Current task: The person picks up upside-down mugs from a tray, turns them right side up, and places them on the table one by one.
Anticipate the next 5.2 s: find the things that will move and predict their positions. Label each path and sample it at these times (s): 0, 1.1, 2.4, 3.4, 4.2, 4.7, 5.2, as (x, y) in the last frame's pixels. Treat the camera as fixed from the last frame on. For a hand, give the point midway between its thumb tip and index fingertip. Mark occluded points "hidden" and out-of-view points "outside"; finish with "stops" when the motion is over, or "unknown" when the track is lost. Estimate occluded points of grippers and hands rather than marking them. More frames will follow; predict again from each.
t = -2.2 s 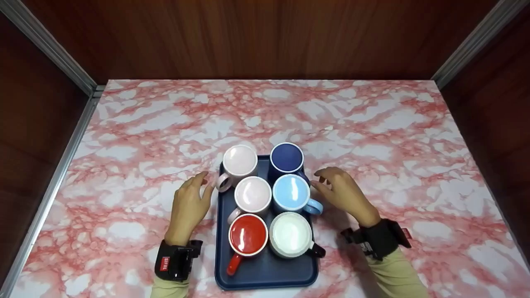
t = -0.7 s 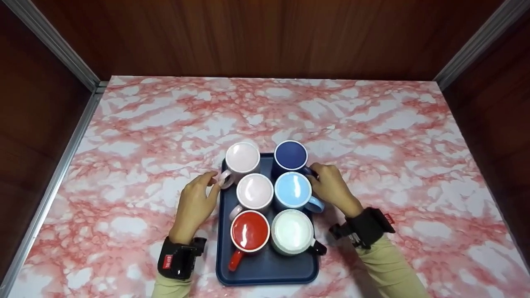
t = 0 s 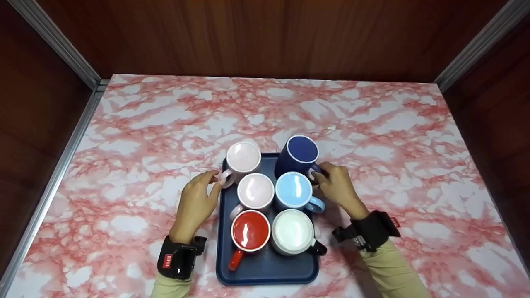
dark blue mug: (297, 156) (317, 138) (297, 146) (225, 118) (213, 133) stops
left hand: (225, 173) (279, 177) (289, 175) (230, 141) (218, 147) (221, 150) (219, 151)
right hand: (319, 170) (327, 166) (303, 179) (335, 169) (342, 169) stops

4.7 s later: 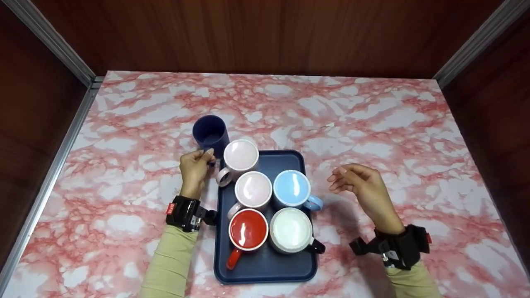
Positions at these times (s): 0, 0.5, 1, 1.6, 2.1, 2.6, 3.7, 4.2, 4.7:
pale pink mug: (241, 158) (241, 158) (241, 158) (241, 158) (241, 158) (243, 155) (262, 140) (294, 154) (306, 158)
left hand: (218, 148) (216, 149) (217, 155) (232, 170) (233, 172) (235, 166) (245, 154) (273, 167) (286, 175)
right hand: (339, 167) (339, 168) (342, 169) (340, 169) (335, 170) (337, 171) (324, 182) (307, 195) (305, 192)

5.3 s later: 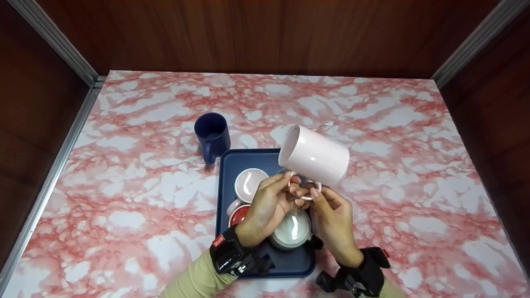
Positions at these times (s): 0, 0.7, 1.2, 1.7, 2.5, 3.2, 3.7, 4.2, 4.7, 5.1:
pale pink mug: (315, 156) (316, 156) (314, 151) (315, 138) (282, 97) (248, 111) (247, 119) (245, 120) (243, 125) (241, 126)
left hand: (298, 174) (304, 181) (299, 174) (262, 162) (239, 165) (232, 164) (231, 165) stops
right hand: (313, 186) (321, 188) (325, 183) (326, 167) (300, 121) (265, 120) (258, 123) (256, 126) (254, 131) (251, 137)

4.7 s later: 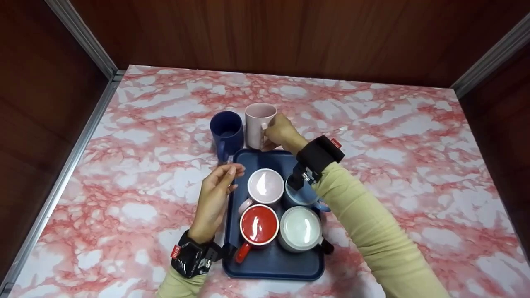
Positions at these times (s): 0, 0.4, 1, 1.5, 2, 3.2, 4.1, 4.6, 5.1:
left hand: (243, 165) (243, 165) (242, 166) (240, 165) (237, 162) (277, 174) (291, 187) stops
right hand: (269, 131) (266, 137) (268, 140) (264, 142) (267, 138) (316, 155) (328, 198) stops

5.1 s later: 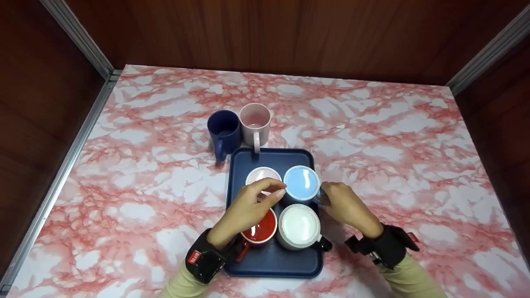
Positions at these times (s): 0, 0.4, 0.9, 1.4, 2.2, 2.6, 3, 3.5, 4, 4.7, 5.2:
light blue mug: (301, 185) (303, 179) (308, 167) (308, 158) (310, 144) (307, 141) (303, 142) (304, 141) (297, 136) (296, 123) (293, 123)
left hand: (289, 187) (288, 187) (290, 188) (293, 189) (302, 170) (300, 167) (297, 168) (299, 166) (296, 158) (297, 138) (297, 132)
right hand: (328, 198) (327, 191) (329, 184) (329, 182) (326, 173) (323, 172) (316, 172) (316, 175) (342, 167) stops

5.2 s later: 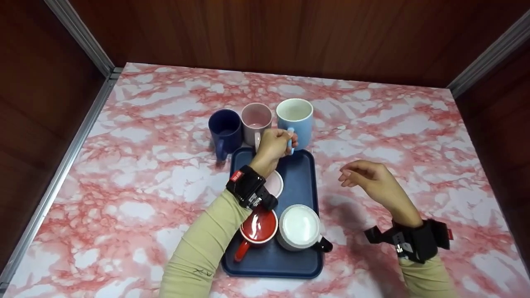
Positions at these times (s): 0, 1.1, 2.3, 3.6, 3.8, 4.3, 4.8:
left hand: (299, 132) (296, 128) (293, 129) (300, 127) (302, 127) (303, 123) (288, 127)

